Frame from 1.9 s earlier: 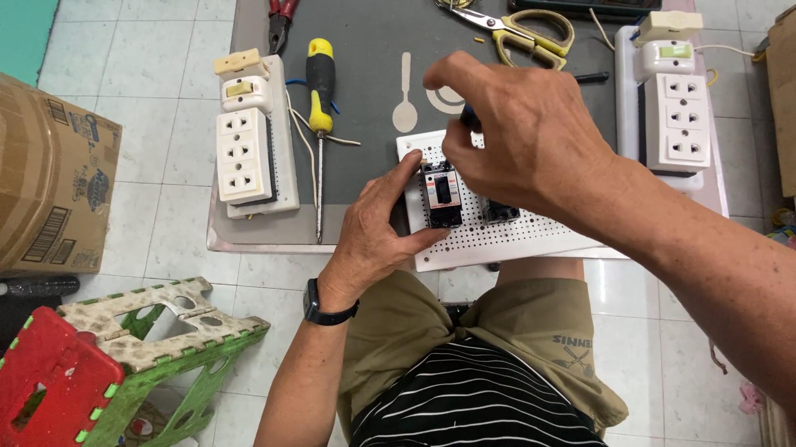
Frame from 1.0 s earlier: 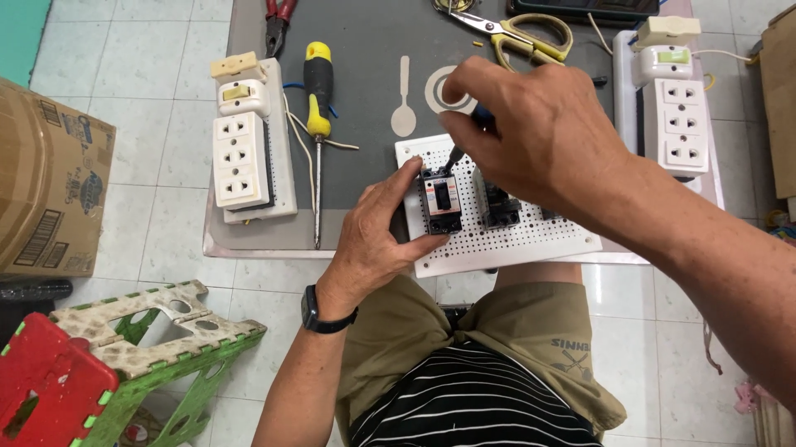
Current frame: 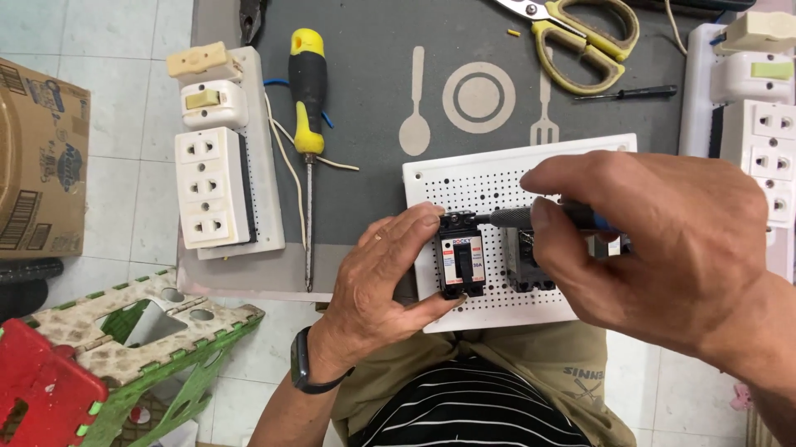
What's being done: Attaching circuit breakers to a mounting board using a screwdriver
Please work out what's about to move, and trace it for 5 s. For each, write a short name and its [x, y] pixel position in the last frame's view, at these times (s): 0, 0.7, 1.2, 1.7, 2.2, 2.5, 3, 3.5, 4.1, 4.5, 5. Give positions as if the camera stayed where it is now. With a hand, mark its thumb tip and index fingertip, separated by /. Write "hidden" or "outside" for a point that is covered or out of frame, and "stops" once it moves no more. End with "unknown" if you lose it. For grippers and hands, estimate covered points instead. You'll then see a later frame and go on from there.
black precision screwdriver with blue cap: [547, 217] [481, 167] [493, 162] [494, 193] [494, 191] [501, 195] [512, 192] [516, 197] [516, 206] [517, 212] [514, 172]
right hand: [547, 188]/[539, 183] [481, 174]/[432, 125] [450, 144]/[451, 128] [459, 205]/[449, 142] [492, 200]/[445, 142] [500, 202]/[455, 141] [504, 197]/[473, 135] [511, 202]/[475, 145] [509, 175]/[486, 180] [510, 192]/[488, 183] [511, 149]/[492, 133]

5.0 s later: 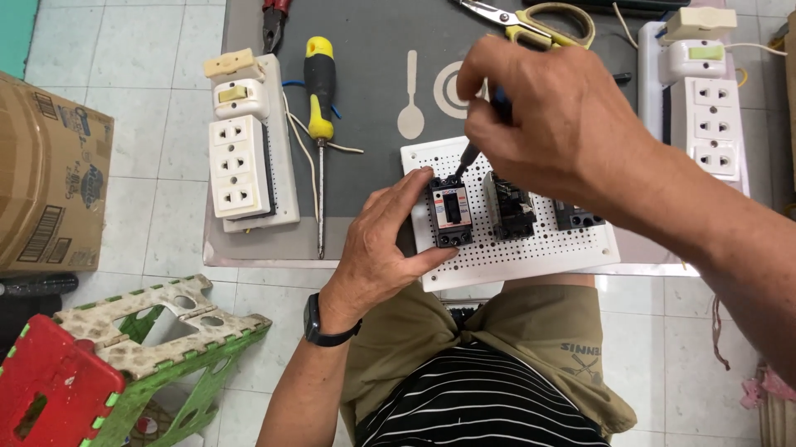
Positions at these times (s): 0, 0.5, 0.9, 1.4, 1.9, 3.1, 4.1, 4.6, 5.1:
black precision screwdriver with blue cap: [490, 122] [477, 135] [469, 149] [477, 131] [536, 167] [532, 194] hidden hidden [468, 169]
left hand: [455, 253]/[426, 173] [455, 254]/[427, 172] [455, 252]/[428, 173] [456, 253]/[426, 174] [454, 256]/[424, 184] [455, 252]/[431, 190] [457, 259]/[433, 185] [458, 260]/[431, 179] [457, 261]/[429, 175]
right hand: [486, 101]/[471, 92] [449, 133]/[429, 95] [468, 148]/[418, 116] [465, 129]/[438, 80] [543, 152]/[546, 119] [536, 178]/[531, 170] [491, 162]/[461, 141] [450, 151]/[458, 133] [467, 141]/[439, 120]

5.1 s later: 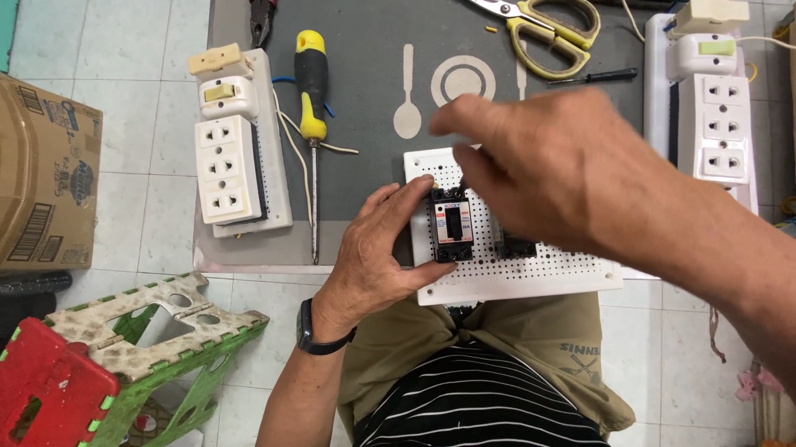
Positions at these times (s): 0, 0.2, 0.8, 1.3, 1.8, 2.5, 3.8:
black precision screwdriver with blue cap: [468, 178] [476, 167] hidden hidden hidden [484, 172] [561, 147]
left hand: [455, 267]/[426, 180] [454, 267]/[427, 180] [456, 266]/[428, 179] [456, 265]/[425, 178] [455, 266]/[426, 178] [455, 266]/[428, 183] [435, 265]/[410, 163]
right hand: [467, 147]/[436, 125] [458, 168]/[428, 141] [484, 172]/[420, 147] [443, 171]/[457, 175] [469, 164]/[437, 151] [492, 174]/[445, 133] [558, 142]/[563, 102]

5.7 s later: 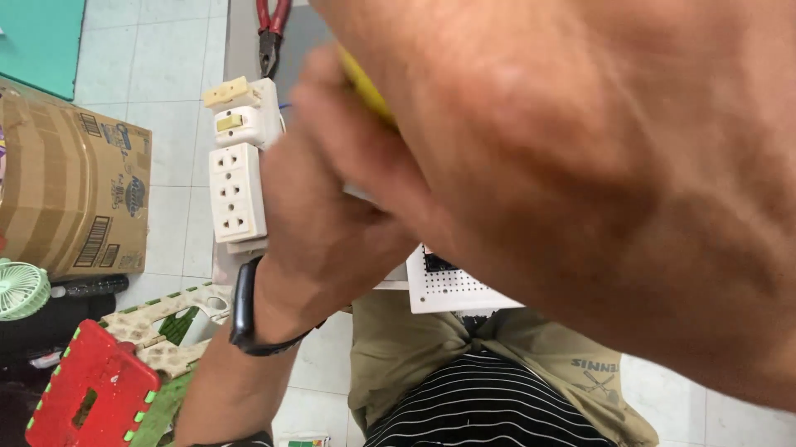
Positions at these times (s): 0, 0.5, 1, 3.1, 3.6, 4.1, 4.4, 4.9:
large yellow and black screwdriver: hidden [480, 87] [473, 131] [334, 195] [344, 229] [310, 211] [348, 257] [369, 221]
left hand: [449, 177]/[382, 96] [463, 279]/[419, 185] [459, 282]/[420, 192] [387, 238]/[405, 213] [456, 212]/[450, 209] [459, 187]/[442, 180] [461, 206]/[463, 191] [468, 206]/[471, 189]

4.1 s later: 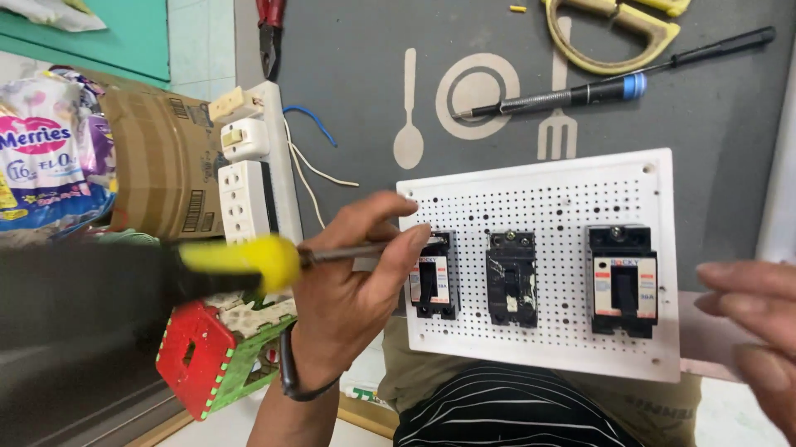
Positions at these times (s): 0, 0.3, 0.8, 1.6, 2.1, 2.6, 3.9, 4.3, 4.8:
black precision screwdriver with blue cap: [560, 98] [560, 98] [560, 98] [548, 105] [580, 146] [538, 273] [433, 274] [433, 280] [516, 183]
large yellow and black screwdriver: [249, 264] [281, 320] [312, 277] [308, 120] [320, 149] stops
left hand: [421, 235]/[405, 222] [421, 260]/[430, 237] [439, 254]/[441, 235] [329, 195]/[331, 199] [401, 296]/[350, 221] [462, 331]/[402, 231] [459, 331]/[401, 237] [458, 333]/[402, 237] [415, 269]/[359, 178]
right hand: [753, 354]/[724, 304] [727, 352]/[693, 303] [724, 369]/[694, 322] [627, 97]/[628, 131] [597, 154]/[611, 129] [602, 291]/[610, 252] [413, 280]/[445, 252] [417, 286]/[446, 253] [520, 172]/[534, 150]

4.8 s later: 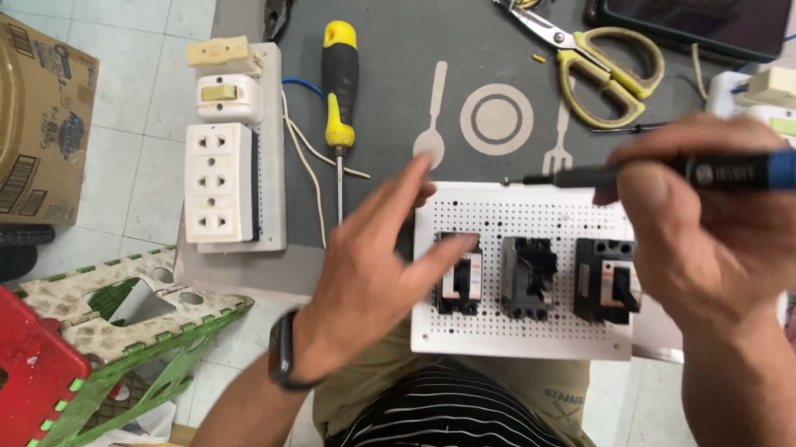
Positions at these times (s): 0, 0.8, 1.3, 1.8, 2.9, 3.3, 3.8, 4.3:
black precision screwdriver with blue cap: [647, 175] [777, 336] outside outside [478, 308] [476, 327] [467, 359] [463, 326]
left hand: [476, 254]/[432, 159] outside [458, 302]/[447, 190] [458, 311]/[451, 230] [453, 317]/[450, 238] [454, 318]/[446, 234] [461, 325]/[444, 227] [459, 325]/[447, 234]
right hand: [636, 169]/[631, 157] [736, 325]/outside outside outside [428, 295]/[449, 288] [424, 292]/[466, 315] [469, 347]/[434, 338] [466, 317]/[440, 303]

